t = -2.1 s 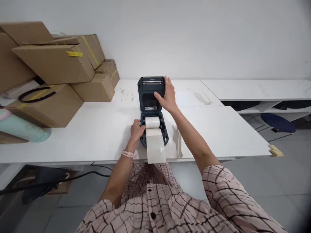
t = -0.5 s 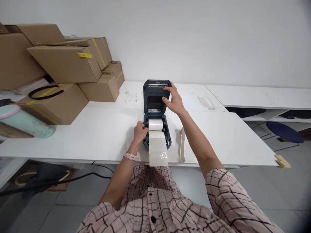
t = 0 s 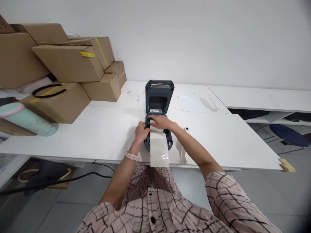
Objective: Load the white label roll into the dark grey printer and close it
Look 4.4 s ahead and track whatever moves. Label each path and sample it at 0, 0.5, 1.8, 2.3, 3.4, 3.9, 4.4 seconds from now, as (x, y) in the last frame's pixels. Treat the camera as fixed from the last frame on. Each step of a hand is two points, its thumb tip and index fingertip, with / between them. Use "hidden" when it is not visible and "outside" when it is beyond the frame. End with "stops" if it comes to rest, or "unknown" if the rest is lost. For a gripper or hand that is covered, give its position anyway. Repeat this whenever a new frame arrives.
wide white label roll: (157, 126) (157, 124) (176, 118) stops
small narrow paper roll: (185, 131) (185, 131) (187, 129) (157, 126) (157, 130) stops
right hand: (151, 123)/(148, 117) (159, 131)/(147, 113) (184, 133)/(182, 130) (154, 128)/(151, 125) (157, 145)/(152, 139) (156, 152)/(151, 141) (177, 112)/(179, 94)

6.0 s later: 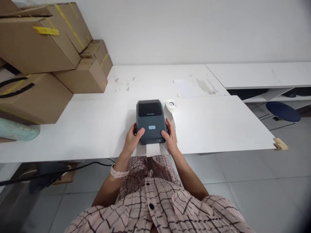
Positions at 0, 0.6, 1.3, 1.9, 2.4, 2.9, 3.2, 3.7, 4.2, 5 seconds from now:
dark grey label printer: (151, 122) (150, 123) (151, 122) (150, 112) (150, 109) stops
wide white label roll: (171, 107) (171, 107) (171, 107) (171, 107) (171, 107) (171, 107) (171, 107) (170, 107) (168, 107) (149, 119)
small narrow paper roll: (150, 123) (150, 123) (150, 123) (150, 123) (149, 120) (194, 122) (188, 123) (184, 124) stops
left hand: (143, 129)/(140, 125) (156, 150)/(149, 160) (138, 135)/(140, 125) (144, 121)/(136, 113) (140, 123)/(137, 113) (139, 123)/(136, 113) (139, 122)/(136, 113) (138, 123)/(133, 112) stops
right hand: (161, 130)/(166, 118) (155, 134)/(151, 128) (163, 137)/(168, 120) (162, 84)/(166, 73) (146, 122)/(144, 122) (196, 126)/(189, 112) (189, 126)/(186, 117) (176, 114)/(169, 103) (170, 113)/(160, 105) (147, 126)/(143, 113)

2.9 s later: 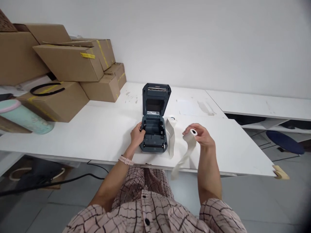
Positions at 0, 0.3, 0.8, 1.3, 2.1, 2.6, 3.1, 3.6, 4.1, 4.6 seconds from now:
wide white label roll: (172, 121) (172, 121) (173, 121) (171, 119) (152, 128) stops
small narrow paper roll: (192, 135) (188, 137) (184, 137) stops
left hand: (143, 131)/(142, 122) (143, 131)/(142, 122) (142, 131)/(140, 121) (142, 131)/(139, 121) (143, 130)/(138, 121) (143, 130)/(138, 121) (143, 129)/(139, 121) (149, 138)/(142, 128) (155, 149)/(160, 138) (157, 150)/(160, 138)
right hand: (194, 139)/(189, 126) (188, 139)/(186, 131) (177, 128)/(172, 117) (172, 125)/(164, 118) (150, 134)/(148, 123) (148, 142)/(146, 131) (146, 160)/(146, 143) (144, 161)/(145, 146) (162, 149)/(159, 145) (165, 144)/(162, 137)

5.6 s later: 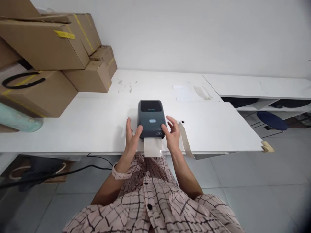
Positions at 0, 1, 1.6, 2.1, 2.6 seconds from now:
left hand: (140, 127)/(129, 117) (154, 150)/(151, 155) (145, 145)/(142, 141) (143, 133)/(136, 123) (135, 129)/(136, 120)
right hand: (163, 125)/(165, 117) (162, 126)/(164, 118) (157, 124)/(167, 113) (154, 121)/(165, 109) (166, 120)/(165, 114)

